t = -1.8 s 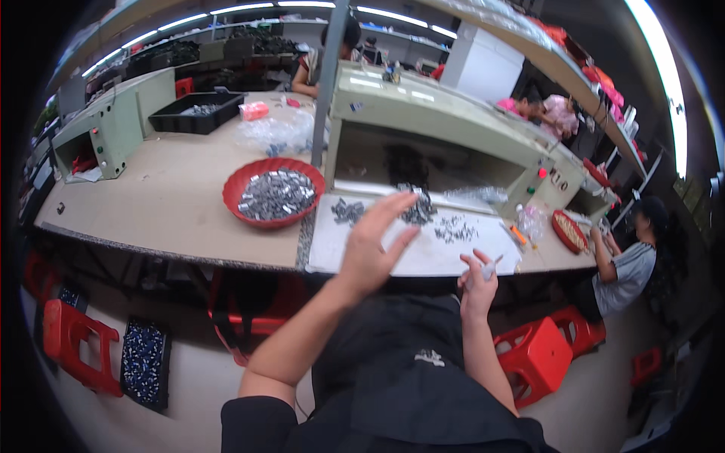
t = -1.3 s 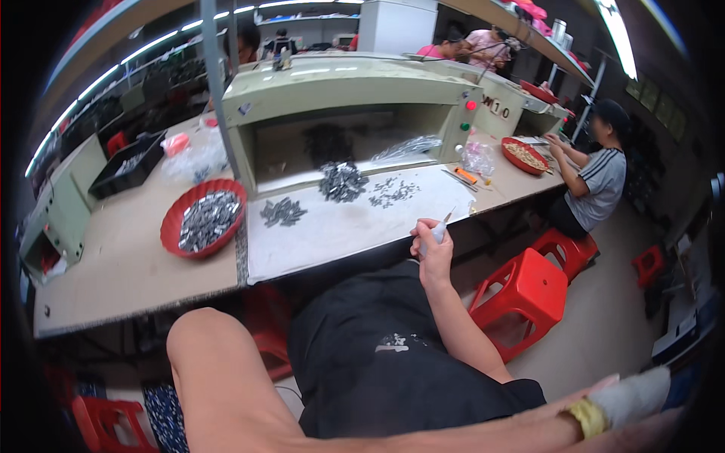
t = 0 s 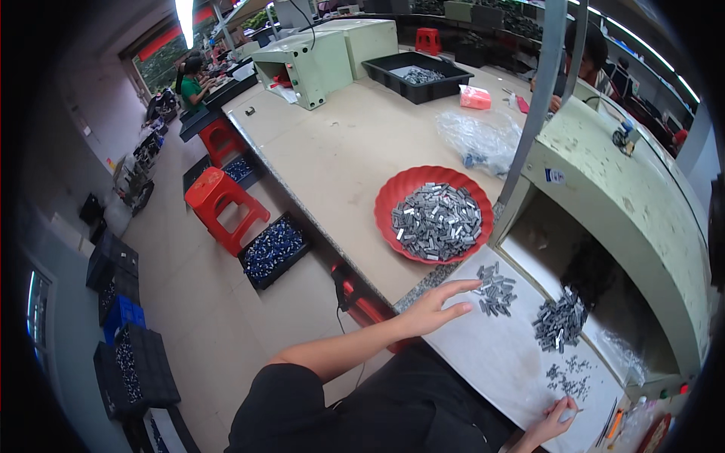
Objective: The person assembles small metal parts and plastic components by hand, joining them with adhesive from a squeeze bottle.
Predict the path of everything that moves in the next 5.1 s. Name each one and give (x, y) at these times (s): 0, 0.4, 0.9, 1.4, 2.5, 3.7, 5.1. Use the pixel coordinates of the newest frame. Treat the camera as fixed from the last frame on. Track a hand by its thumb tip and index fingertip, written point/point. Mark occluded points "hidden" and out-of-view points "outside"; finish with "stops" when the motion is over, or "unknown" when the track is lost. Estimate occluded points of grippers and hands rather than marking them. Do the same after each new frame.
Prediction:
translucent glue squeeze bottle: (565, 416) (566, 417) (567, 420) (572, 425) (570, 415) outside (539, 406)
left hand: (473, 310)/(482, 286) (483, 301)/(492, 282) (533, 287)/(544, 269) (571, 250)/(570, 237) (581, 239)/(581, 227) (528, 355)/(534, 351) (526, 367)/(532, 362)
right hand: (566, 401)/(566, 400) (569, 400)/(567, 401) (566, 403)/(567, 404) (572, 407)/(573, 407) (574, 397)/(573, 398) outside (532, 406)/(546, 392)

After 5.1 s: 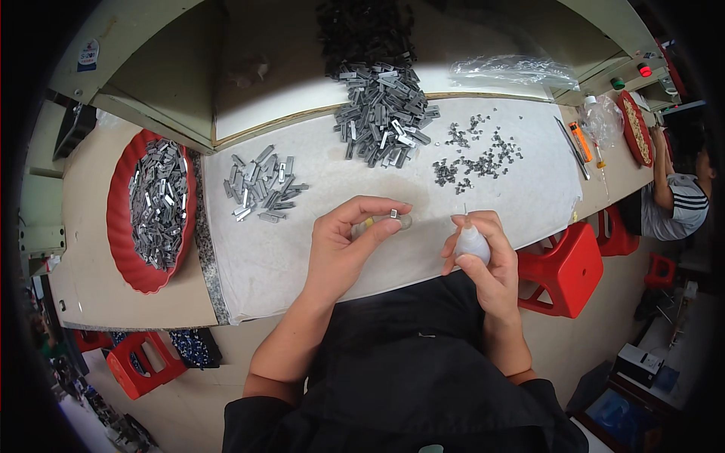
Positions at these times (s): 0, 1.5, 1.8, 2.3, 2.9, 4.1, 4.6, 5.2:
translucent glue squeeze bottle: (471, 247) (472, 267) (469, 268) (498, 253) (511, 187) (492, 212) (479, 209) (474, 213)
small rectangular metal shell: (393, 214) (399, 225) (397, 224) (388, 220) (402, 223) (406, 223) stops
tiny dark plastic insert: hidden hidden hidden hidden hidden (455, 205) (440, 211) (438, 209)
left hand: (397, 226)/(398, 209) (395, 235)/(401, 214) (395, 234)/(401, 213) (387, 231)/(389, 214) (402, 233)/(404, 219) (406, 231)/(408, 217) stops
right hand: (462, 257)/(462, 221) (442, 278)/(481, 256) (441, 279)/(478, 256) (470, 262)/(509, 240) (492, 179)/(503, 175) (464, 206)/(462, 197) (447, 208)/(446, 202) (443, 207)/(441, 205)

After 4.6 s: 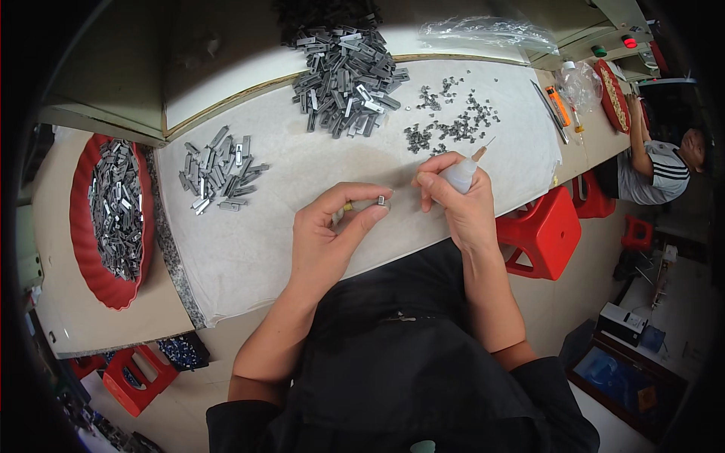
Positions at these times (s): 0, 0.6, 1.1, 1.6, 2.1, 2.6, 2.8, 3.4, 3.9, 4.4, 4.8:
translucent glue squeeze bottle: (457, 177) (452, 181) (439, 194) (437, 200) (434, 198) (439, 200) (440, 200) (439, 210) (449, 195) (447, 186) (433, 184)
small rectangular metal shell: (381, 200) (384, 200) (388, 195) (390, 196) (387, 194) (388, 193) (389, 194) (390, 196) (389, 191) (388, 187) (387, 183)
tiny dark plastic insert: (415, 181) (412, 178) (395, 191) (393, 195) (389, 192) (390, 192) hidden hidden hidden hidden (391, 183)
left hand: (380, 212)/(383, 194) (381, 210)/(383, 193) (377, 202)/(378, 183) (375, 203)/(381, 179) (374, 200)/(379, 179) (378, 200)/(380, 177) (378, 200)/(382, 178) (377, 203)/(381, 180) (387, 205)/(394, 184) (397, 193)/(400, 183) (379, 193)/(382, 181)
right hand: (422, 177)/(420, 171) (417, 177)/(415, 174) (405, 188)/(400, 186) (402, 193)/(395, 188) (397, 190)/(392, 186) (399, 191)/(394, 186) (399, 189)/(394, 186) (399, 196)/(395, 191) (406, 186)/(408, 189) (416, 176)/(418, 177) (398, 183)/(397, 180)

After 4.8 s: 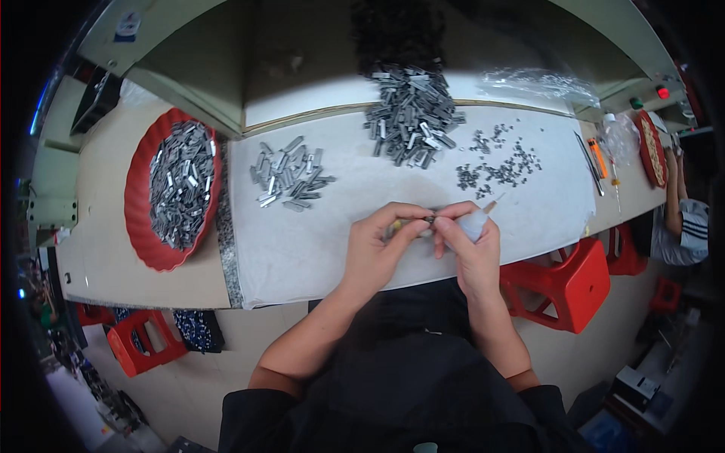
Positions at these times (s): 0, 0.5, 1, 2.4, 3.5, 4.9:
translucent glue squeeze bottle: (469, 225) (478, 228) (472, 216) (439, 208) (476, 230) (458, 240)
left hand: (421, 227)/(425, 217) (434, 230)/(437, 226) (430, 219)/(430, 215) (395, 204)/(398, 203) (431, 229)/(434, 223) (414, 229)/(420, 214)
right hand: (439, 221)/(438, 218) (449, 219)/(448, 218) (440, 211)/(439, 210) (413, 210)/(410, 208) (440, 225)/(439, 225) (429, 230)/(432, 227)

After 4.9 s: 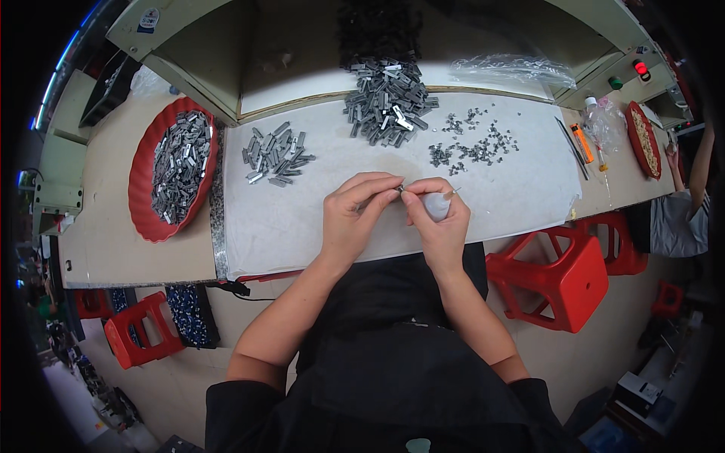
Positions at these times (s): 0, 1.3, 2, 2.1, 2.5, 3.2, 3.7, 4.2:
translucent glue squeeze bottle: (435, 205) (436, 203) (388, 206) (387, 205) (382, 204) (427, 185) (497, 168) (500, 180)
small rectangular metal shell: (400, 189) (292, 190) (346, 204) (345, 206) (341, 207) hidden hidden hidden
tiny dark plastic insert: (402, 189) hidden hidden hidden (343, 204) hidden hidden hidden
left hand: (392, 193)/(397, 179) (284, 187)/(290, 176) (338, 211)/(342, 196) (338, 212)/(342, 198) (331, 213)/(334, 200) (280, 195)/(281, 183) outside outside
right hand: (406, 195)/(409, 192) (405, 193)/(407, 188) (353, 203)/(353, 200) (353, 205)/(353, 201) (350, 206)/(349, 202) (393, 182)/(394, 177) (476, 163)/(475, 161) (476, 167)/(476, 164)

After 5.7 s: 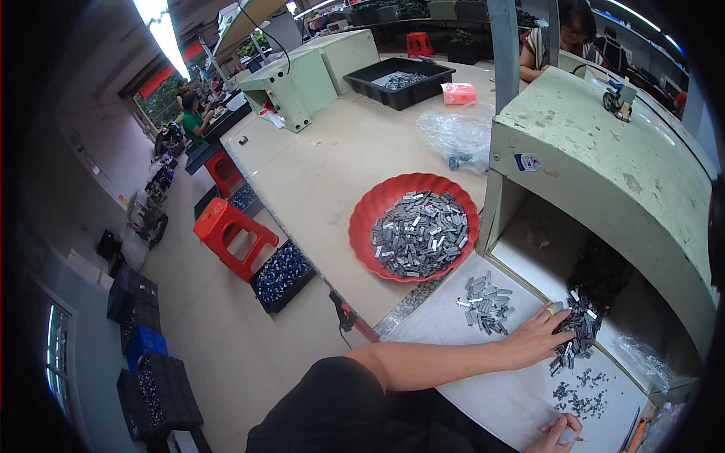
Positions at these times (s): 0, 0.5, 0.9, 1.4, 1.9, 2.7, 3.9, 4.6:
translucent glue squeeze bottle: (566, 436) (566, 436) (567, 437) (564, 434) (565, 431) (565, 426) (579, 418) hidden
small rectangular metal shell: hidden hidden hidden hidden hidden (563, 301) (539, 358) (531, 360)
left hand: (551, 356)/(571, 333) (555, 346)/(563, 339) (561, 345)/(565, 339) (561, 355)/(568, 349) (553, 335)/(557, 327) (554, 303)/(563, 294) (542, 367)/(547, 357) (533, 370)/(538, 361)
right hand: (561, 420)/(564, 418) (561, 421)/(562, 420) (562, 419)/(563, 420) (560, 419)/(559, 420) (560, 420)/(560, 420) (566, 407)/(567, 406) (571, 405)/(577, 400) (563, 409)/(569, 405)

